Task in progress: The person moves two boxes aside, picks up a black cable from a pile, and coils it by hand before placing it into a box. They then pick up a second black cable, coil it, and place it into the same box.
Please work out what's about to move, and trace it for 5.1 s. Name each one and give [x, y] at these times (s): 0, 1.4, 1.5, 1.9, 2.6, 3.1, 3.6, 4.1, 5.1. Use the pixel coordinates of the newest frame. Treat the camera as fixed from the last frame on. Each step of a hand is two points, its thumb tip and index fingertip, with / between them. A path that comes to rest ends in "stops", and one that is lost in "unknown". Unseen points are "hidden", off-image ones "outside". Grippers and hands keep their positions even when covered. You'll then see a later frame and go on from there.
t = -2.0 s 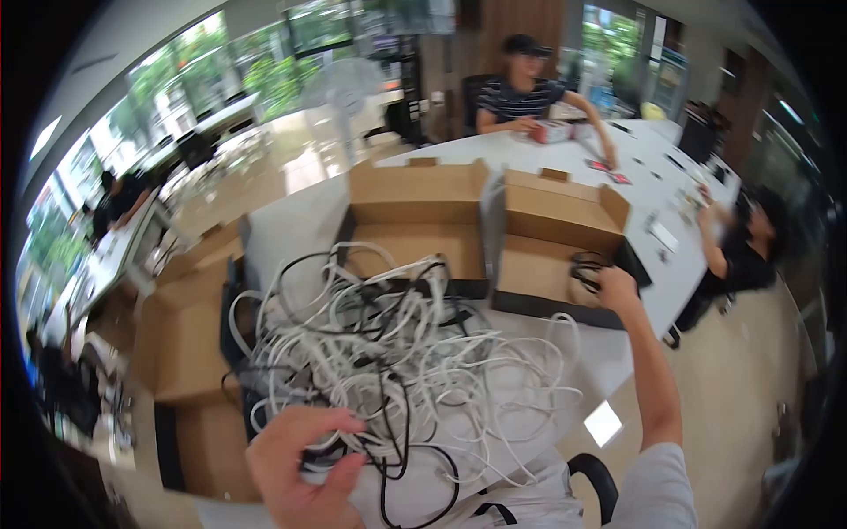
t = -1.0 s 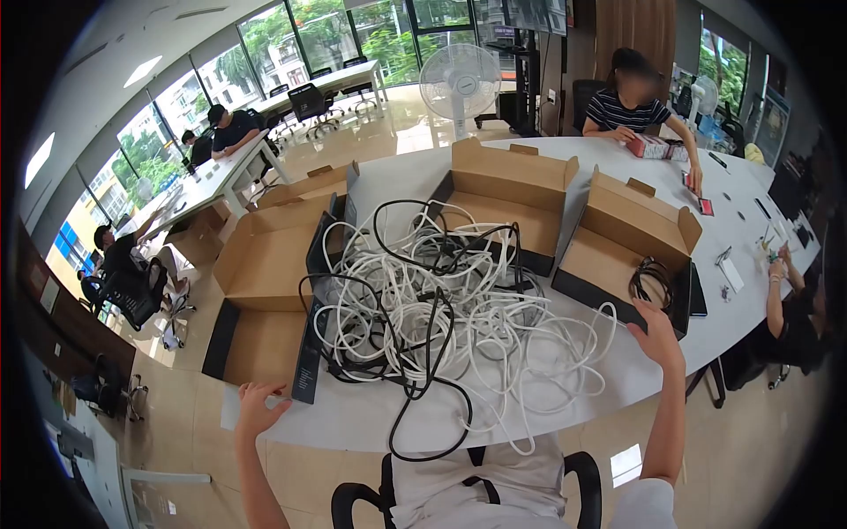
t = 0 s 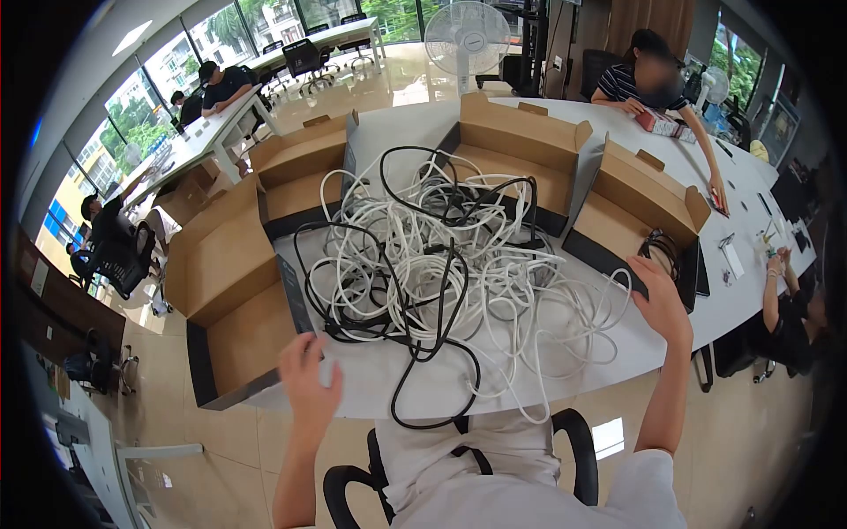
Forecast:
thick black cable: [434, 193] [545, 156] [564, 156] [596, 265] [397, 179] [359, 183] [346, 176] [409, 215] [414, 242]
left hand: [337, 365]/[322, 339] [381, 174]/[365, 139] [366, 168]/[346, 138] [474, 227]/[467, 148] [539, 198]/[471, 132] [444, 170]/[450, 201] [372, 168]/[403, 215] [438, 164]/[445, 210] [492, 216]/[492, 205]
right hand: [640, 293]/[633, 260] [674, 181]/[660, 178] [681, 178]/[668, 172] [656, 152]/[634, 147] [563, 186]/[544, 195] [509, 235]/[497, 241] [457, 324]/[448, 311] [604, 175]/[568, 153] [550, 201]/[541, 210]

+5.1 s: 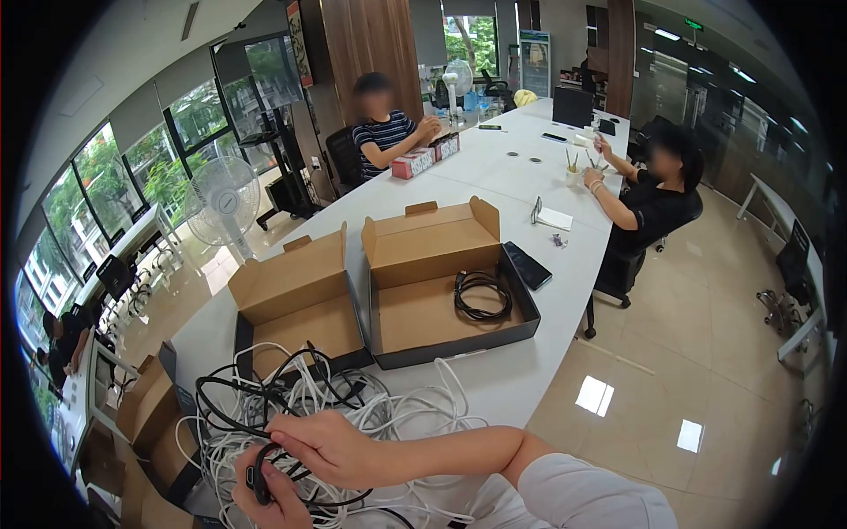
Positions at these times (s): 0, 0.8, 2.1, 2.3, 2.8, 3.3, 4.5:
thick black cable: [271, 450] [271, 468] [262, 408] [254, 430] [282, 441] [276, 455] [284, 469]
left hand: [259, 463]/[257, 447] [235, 462]/[238, 461] [228, 434]/[243, 444] [236, 438]/[252, 444] [293, 448]/[287, 449] [270, 454]/[251, 429] [239, 503]/[280, 498]
right hand: [278, 436]/[282, 440] [482, 403]/[421, 454] [294, 410]/[262, 394] [285, 451]/[281, 448] [298, 426]/[311, 420] [305, 456]/[318, 443] [287, 450]/[279, 432]

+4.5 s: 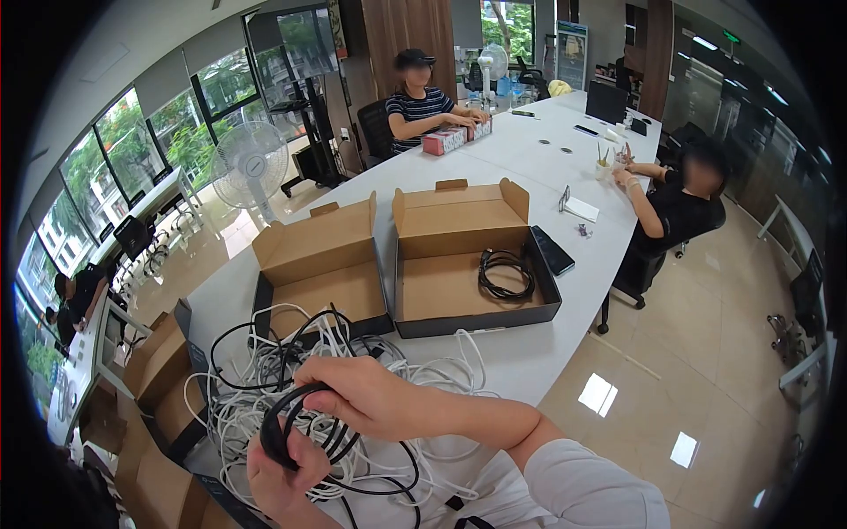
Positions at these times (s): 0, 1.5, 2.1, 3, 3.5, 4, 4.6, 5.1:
thick black cable: [304, 423] [281, 425] [317, 434] [309, 432] [224, 447] [278, 397] [280, 374] [274, 368]
left hand: [253, 457]/[295, 455] [207, 480]/[253, 475] [230, 474]/[277, 476] [213, 470]/[238, 462] [144, 500]/[165, 490] [210, 489]/[235, 482] [239, 400]/[230, 376] [233, 405]/[251, 384]
right hand: [310, 404]/[304, 384] [329, 442]/[297, 382] [412, 446]/[400, 421] [433, 386]/[413, 357] [426, 343]/[430, 348] [373, 301]/[332, 302] [302, 370]/[313, 359] [307, 458]/[261, 414]

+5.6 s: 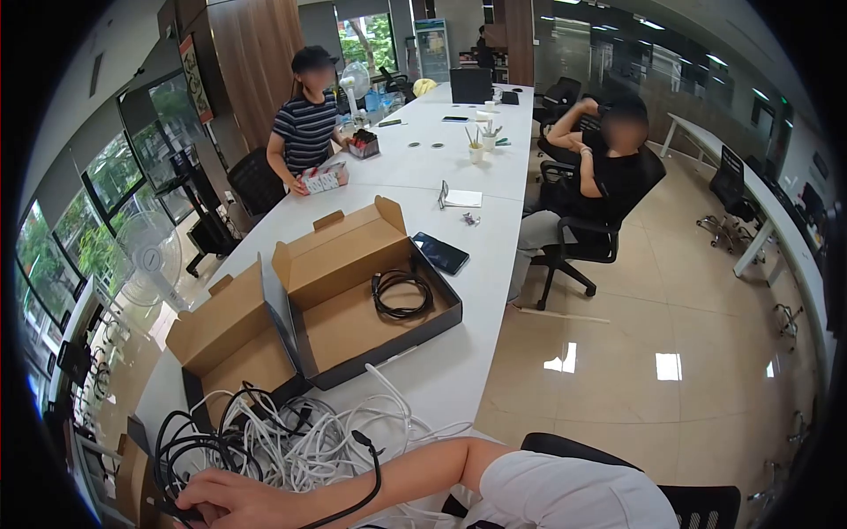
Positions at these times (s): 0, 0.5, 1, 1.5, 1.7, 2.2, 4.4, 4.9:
thick black cable: [199, 473] [162, 506] [185, 485] [204, 487] [186, 478] [207, 473] hidden [199, 475]
left hand: [174, 528]/[188, 503] outside/[160, 527] [164, 511]/[182, 496] [175, 498]/[179, 487] [172, 507]/[166, 498] [184, 501]/[183, 494] unknown
right hand: outside [220, 517]/[215, 517] [206, 410]/[217, 446] [210, 492]/[238, 512] [205, 461]/[212, 470] [207, 404]/[187, 423] unknown

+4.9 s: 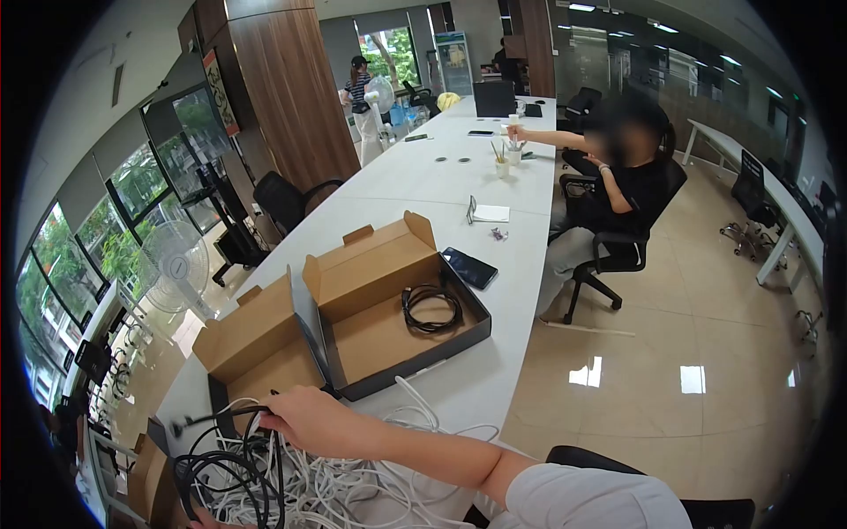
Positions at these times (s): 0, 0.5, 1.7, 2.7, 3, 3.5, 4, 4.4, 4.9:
thick black cable: [225, 479] [268, 467] [226, 458] [207, 467] [209, 463] [215, 465] [220, 462] [231, 457] [239, 460]
left hand: [190, 521]/outside [244, 516]/outside [217, 505]/[223, 490] [205, 527]/[213, 520] [212, 523]/[217, 518] [222, 523]/[229, 525] [220, 517]/[240, 520] [220, 506]/[243, 517] [217, 506]/[226, 494]
right hand: [267, 421]/[273, 421] [257, 383]/[245, 416] [266, 527]/[214, 480] outside/[240, 523] outside/[242, 504] outside/[226, 491] [285, 523]/[234, 492] [278, 511]/[239, 486] [275, 508]/[232, 474]

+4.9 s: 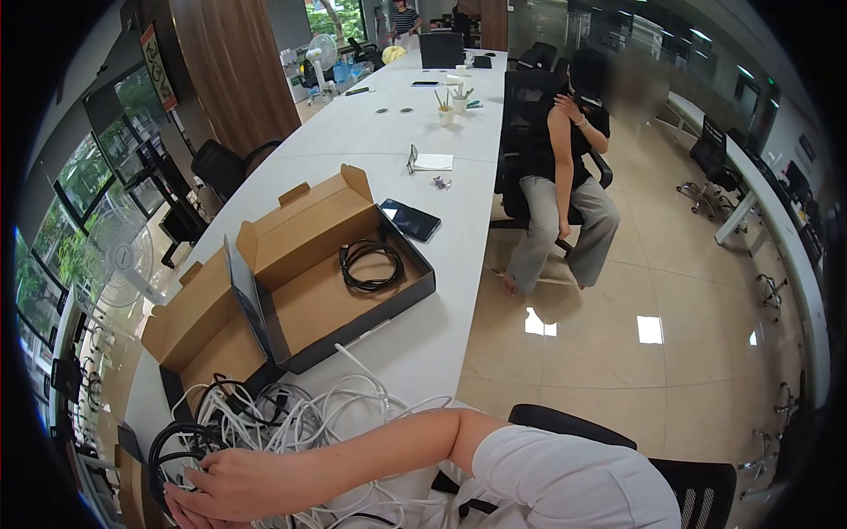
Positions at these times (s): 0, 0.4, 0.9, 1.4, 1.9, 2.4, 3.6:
thick black cable: [183, 463] [166, 474] [170, 482] [176, 480] [183, 472] [187, 471] [169, 512]
left hand: [174, 517]/[177, 502] [172, 526]/outside [170, 524]/outside [176, 524]/outside [207, 519]/[219, 517] [195, 505]/[203, 489] outside
right hand: [230, 509]/[178, 479] [217, 510]/[181, 488] [220, 510]/[159, 458] [208, 483]/[169, 435] [210, 480]/[190, 453] [219, 477]/[190, 448] [185, 463]/[179, 461]

